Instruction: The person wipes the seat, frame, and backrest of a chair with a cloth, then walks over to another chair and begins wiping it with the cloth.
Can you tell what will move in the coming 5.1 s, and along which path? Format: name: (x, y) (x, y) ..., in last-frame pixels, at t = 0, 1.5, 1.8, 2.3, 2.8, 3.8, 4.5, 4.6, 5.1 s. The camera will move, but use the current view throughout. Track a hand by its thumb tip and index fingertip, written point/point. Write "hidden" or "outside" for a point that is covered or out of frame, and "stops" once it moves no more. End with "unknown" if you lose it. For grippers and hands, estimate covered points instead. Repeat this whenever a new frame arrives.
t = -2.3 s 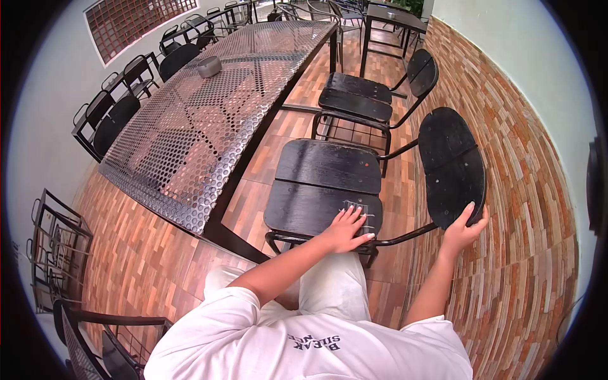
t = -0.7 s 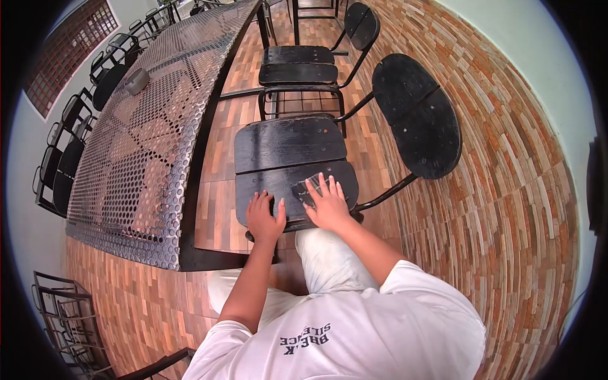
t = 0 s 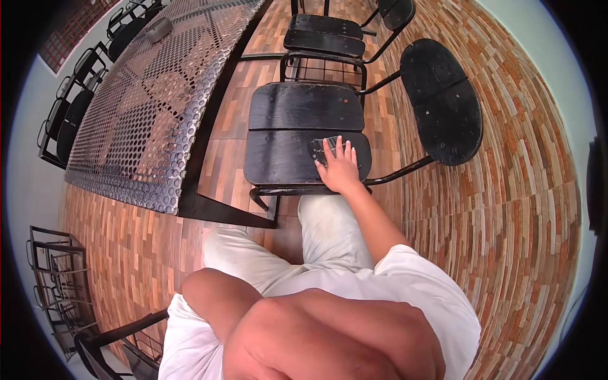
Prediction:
dark checked cloth: hidden (271, 151) (356, 143) (255, 151) (348, 141) (344, 140) (272, 138) (262, 138) (334, 137)

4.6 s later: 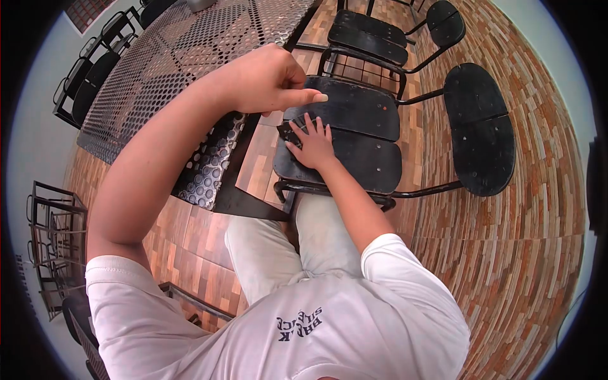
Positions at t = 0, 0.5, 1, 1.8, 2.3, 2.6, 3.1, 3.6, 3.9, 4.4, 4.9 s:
dark checked cloth: (297, 131) (370, 144) (320, 139) (282, 152) (384, 159) (358, 163) (294, 157) (386, 149) (304, 147) (355, 171) (358, 171)
left hand: (316, 98)/(274, 96) (335, 68)/(310, 81) (324, 96)/(297, 105) (316, 51)/(305, 56) (322, 61)/(304, 53) (316, 52)/(299, 46) (304, 71)/(295, 57) (311, 80)/(301, 61) (313, 69)/(303, 56) (303, 74)/(302, 61) (325, 80)/(300, 66)
right hand: (288, 144)/(292, 121) (346, 152)/(368, 130) (306, 149)/(317, 127) (272, 175)/(273, 147) (367, 170)/(377, 150) (342, 175)/(356, 153) (283, 178)/(295, 151) (373, 155)/(392, 140) (292, 162)/(301, 136) (347, 191)/(353, 163) (349, 189)/(353, 162)

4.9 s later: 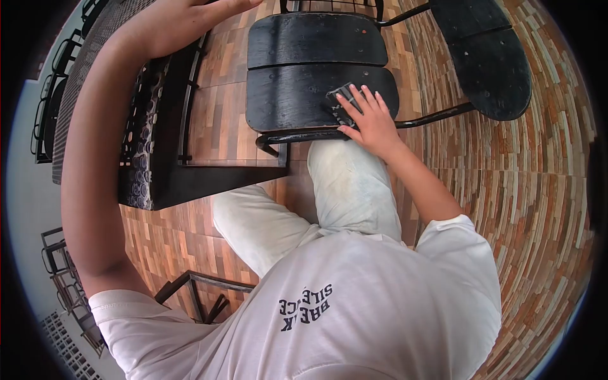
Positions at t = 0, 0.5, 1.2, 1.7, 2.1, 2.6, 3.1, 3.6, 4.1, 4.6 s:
dark checked cloth: (346, 104) (244, 119) (340, 95) (287, 83) (367, 82) (264, 91) (369, 47) (249, 49) (364, 28) (268, 41)
left hand: outside outside (275, 4)/outside (254, 7)/(232, 10) outside outside/(226, 3) (266, 5)/(244, 5) outside outside outside/(231, 15)
right hand: (341, 128)/(338, 96) (249, 143)/(234, 117) (321, 116)/(337, 83) (274, 99)/(286, 70) (349, 84)/(376, 65) (248, 120)/(261, 76) (349, 44)/(379, 33) (231, 43)/(237, 19) (355, 24)/(369, 13) (254, 40)/(263, 15)

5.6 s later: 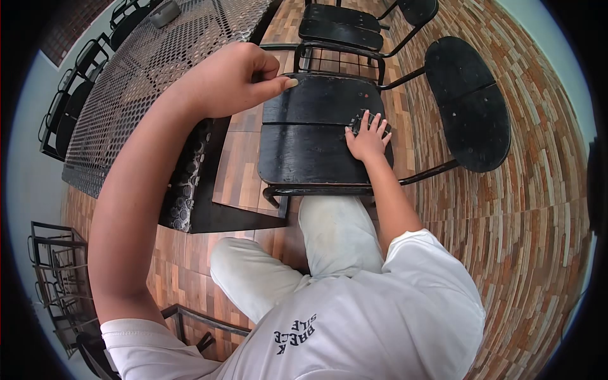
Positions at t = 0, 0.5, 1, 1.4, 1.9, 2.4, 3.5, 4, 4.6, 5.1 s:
dark checked cloth: (366, 126) (274, 120) (351, 91) (316, 121) (345, 111) (370, 103) (377, 131) (355, 97) (360, 162) (354, 93)
right hand: (348, 129)/(369, 111) (261, 133)/(270, 105) (337, 90)/(353, 74) (309, 129)/(319, 103) unknown

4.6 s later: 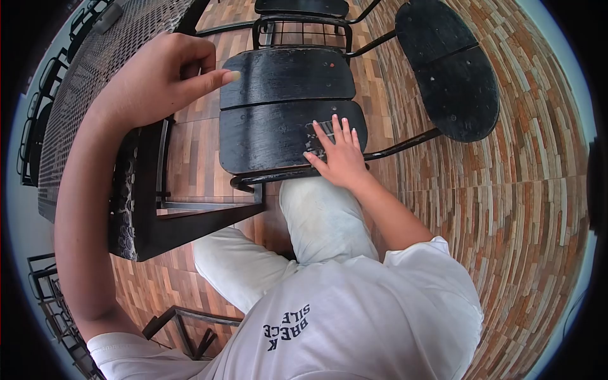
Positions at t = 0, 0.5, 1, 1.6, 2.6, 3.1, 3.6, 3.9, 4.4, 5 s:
dark checked cloth: (329, 139) (318, 63) (222, 143) (323, 113) (252, 155) (335, 70) (238, 106) (265, 152) (319, 62) (243, 132)
left hand: (228, 76)/(190, 86) (226, 76)/(201, 78) (225, 63)/(202, 68) (229, 70)/(202, 76) (224, 67)/(204, 71) (228, 69)/(204, 71) (224, 67)/(201, 69) (227, 69)/(205, 70) (226, 71)/(206, 70) (225, 68)/(205, 65)
right hand: (306, 157)/(314, 122) (300, 59)/(324, 44) (216, 160)/(211, 131) (312, 119)/(316, 94) (254, 174)/(246, 141) (317, 66)/(337, 51) (224, 126)/(226, 92) (265, 173)/(256, 143) (302, 57)/(317, 41) (237, 154)/(237, 117)

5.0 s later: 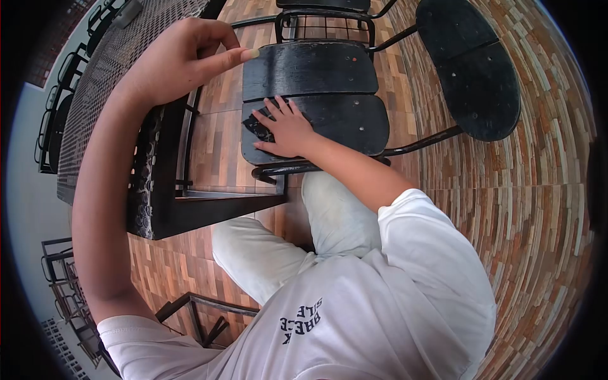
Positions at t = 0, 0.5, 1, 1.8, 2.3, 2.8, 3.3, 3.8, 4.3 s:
dark checked cloth: (265, 123) (356, 79) (259, 83) (348, 70) (260, 88) (330, 123) (305, 128) (278, 133) (329, 56)
right hand: (259, 145)/(259, 109) (338, 77)/(352, 57) (249, 94)/(252, 69) (331, 72)/(340, 53) (251, 101)/(253, 77) (318, 130)/(320, 105) unknown

